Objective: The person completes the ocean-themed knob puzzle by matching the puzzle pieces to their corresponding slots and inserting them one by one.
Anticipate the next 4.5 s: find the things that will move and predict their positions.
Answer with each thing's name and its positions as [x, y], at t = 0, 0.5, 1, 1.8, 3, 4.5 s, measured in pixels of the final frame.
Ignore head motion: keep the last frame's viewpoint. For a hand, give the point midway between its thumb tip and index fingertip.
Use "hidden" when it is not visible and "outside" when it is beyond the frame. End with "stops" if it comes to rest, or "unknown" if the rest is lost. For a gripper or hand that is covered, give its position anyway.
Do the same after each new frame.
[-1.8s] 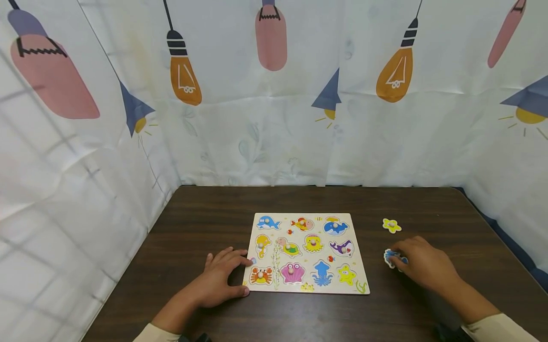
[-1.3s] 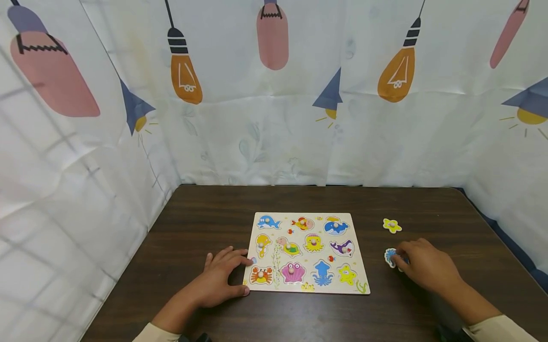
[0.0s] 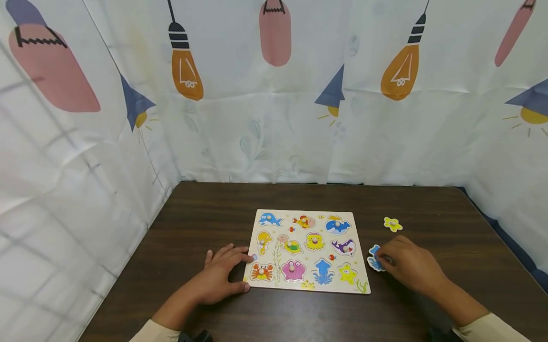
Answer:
blue squid puzzle piece: [377, 258] [363, 261] [353, 264] [338, 268] [323, 272] [323, 272]
right hand: [374, 263] [359, 266] [348, 269] [331, 273] [314, 276] [343, 260]

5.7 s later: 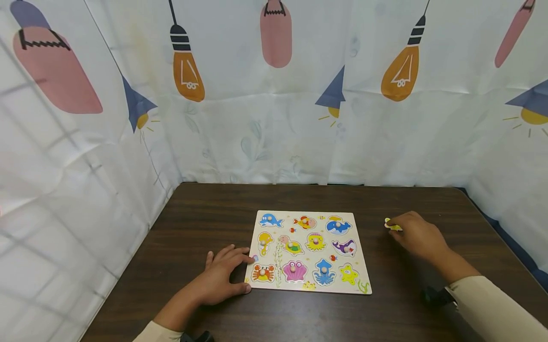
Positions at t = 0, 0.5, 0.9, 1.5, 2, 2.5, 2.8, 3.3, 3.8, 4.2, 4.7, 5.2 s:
yellow starfish puzzle piece: [393, 225] [393, 225] [392, 226] [391, 232] [387, 237] [381, 244] [376, 248] [369, 252] [362, 260] [355, 266] [351, 272] hidden
right hand: [384, 233] [387, 229] [388, 230] [386, 237] [382, 243] [376, 251] [372, 255] [365, 260] [357, 267] [351, 271] [347, 277] unknown

